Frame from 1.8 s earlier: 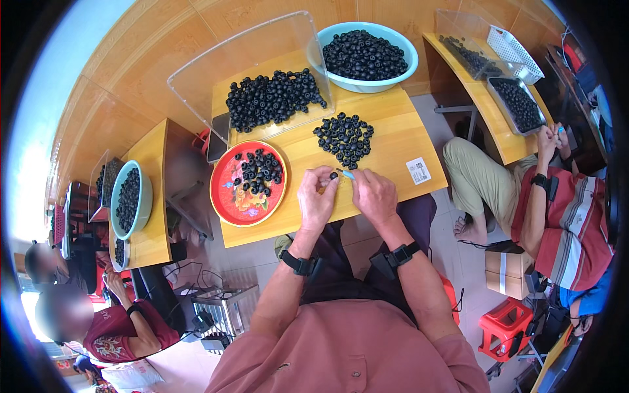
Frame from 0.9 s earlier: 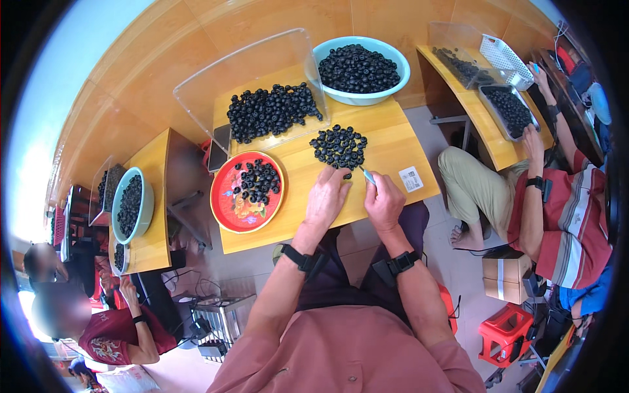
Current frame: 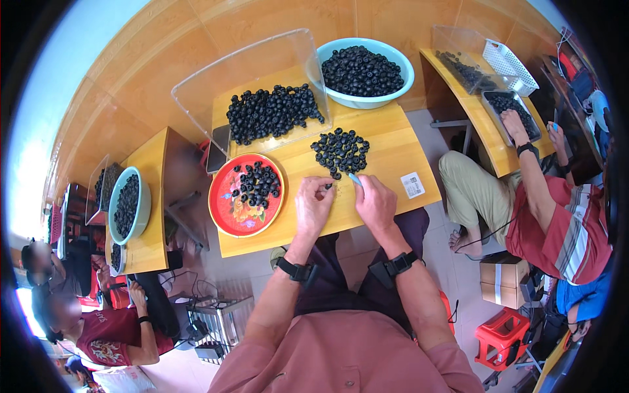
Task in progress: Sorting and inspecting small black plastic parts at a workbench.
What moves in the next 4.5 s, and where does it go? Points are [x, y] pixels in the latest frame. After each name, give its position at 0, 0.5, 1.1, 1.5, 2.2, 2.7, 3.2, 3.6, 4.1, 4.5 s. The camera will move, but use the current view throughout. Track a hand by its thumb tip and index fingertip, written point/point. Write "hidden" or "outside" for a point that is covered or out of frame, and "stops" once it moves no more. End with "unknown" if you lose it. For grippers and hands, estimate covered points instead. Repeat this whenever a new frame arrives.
light blue craft knife: [355, 180] [344, 188] [342, 190] [346, 185] [350, 183] [353, 182] [352, 183] [347, 187] [341, 190] [342, 190]
small black plastic part: [337, 176] [337, 176] [337, 176] [337, 176] [337, 176] [338, 177] [328, 182] [330, 186] stops
left hand: [332, 188]/[330, 179] [333, 190]/[329, 180] [335, 192]/[329, 181] [331, 190]/[323, 179] [273, 188]/[271, 180] [338, 182]/[339, 172] [333, 187]/[332, 178] [332, 190]/[326, 181] stops
right hand: [357, 183]/[359, 180] [351, 192]/[352, 188] [349, 192]/[351, 190] [352, 189]/[354, 185] [357, 187]/[358, 183] [358, 186]/[359, 181] [358, 187]/[359, 182] [354, 191]/[354, 186] [349, 193]/[350, 191] [349, 193]/[351, 191]

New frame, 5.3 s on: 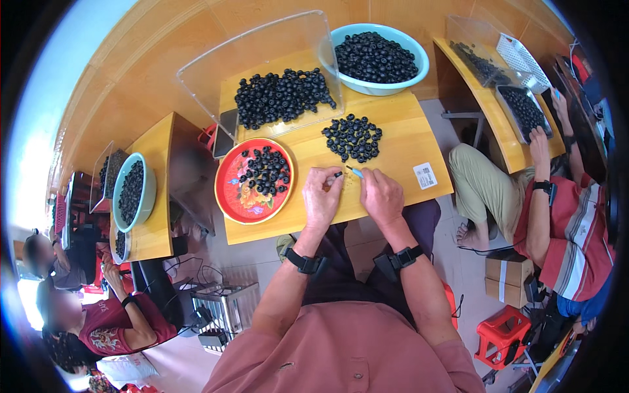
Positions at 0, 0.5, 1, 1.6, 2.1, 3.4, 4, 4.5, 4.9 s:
small black plastic part: hidden hidden [343, 157] [341, 175] [345, 176] hidden hidden hidden hidden
small black plastic part: hidden hidden hidden hidden hidden hidden [332, 152] [331, 170] [333, 172]
left hand: [341, 179]/[337, 170] [293, 172]/[289, 163] [349, 160]/[345, 151] [344, 179]/[339, 171] [347, 181]/[342, 169] [284, 174]/[283, 167] [336, 155]/[333, 145] [337, 171]/[334, 165] [338, 175]/[334, 169]

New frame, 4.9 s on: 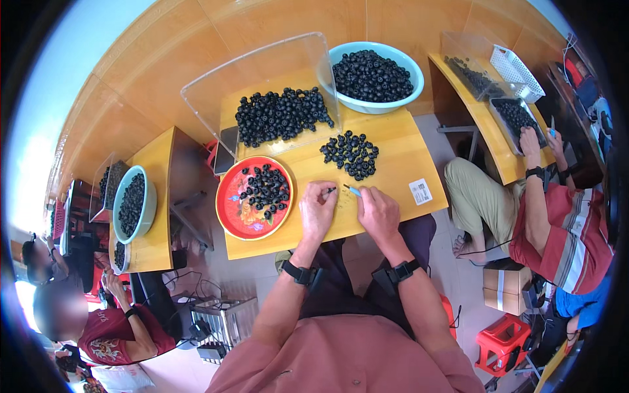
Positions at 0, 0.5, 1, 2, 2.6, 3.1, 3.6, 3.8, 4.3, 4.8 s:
light blue craft knife: [355, 192] [357, 192] [354, 193] [354, 192] [356, 192] [359, 190] [356, 186] [345, 184] [349, 183] [365, 182]
left hand: [335, 193]/[332, 186] [337, 193]/[334, 185] [340, 194]/[335, 186] [342, 196]/[333, 184] [339, 195]/[337, 189] [314, 206]/[309, 204] outside outside outside [339, 227]/[335, 212]

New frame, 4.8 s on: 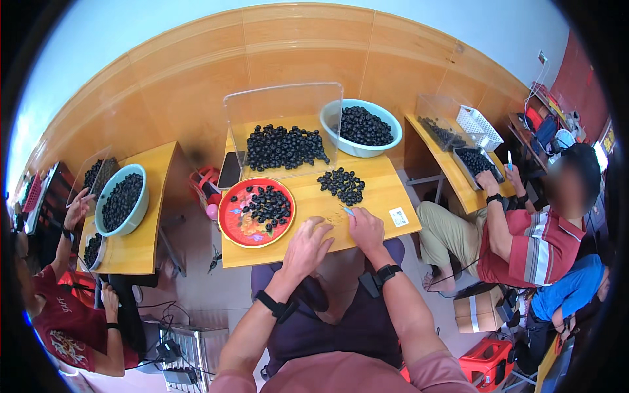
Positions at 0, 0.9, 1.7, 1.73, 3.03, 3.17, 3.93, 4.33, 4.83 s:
light blue craft knife: [349, 211] [349, 210] [333, 176] [333, 176] [359, 189] [354, 192] [373, 193] [371, 194] [375, 189]
small black plastic part: hidden hidden hidden hidden hidden hidden [338, 220] [338, 220] [322, 221]
small pile of black plastic parts: [342, 186] [342, 186] [335, 190] [335, 190] [329, 200] stops
left hand: [331, 241]/[329, 227] [327, 239]/[318, 221] [320, 242]/[309, 226] [320, 242]/[309, 226] [323, 240]/[312, 223] [323, 240]/[313, 224] [333, 225]/[335, 217] [337, 226]/[334, 218] [324, 224]/[322, 216]
right hand: [350, 214]/[353, 213] [349, 212]/[354, 212] [332, 183]/[333, 183] [333, 184]/[333, 184] [353, 192]/[350, 187] [348, 196]/[347, 189] [368, 194]/[361, 192] stops

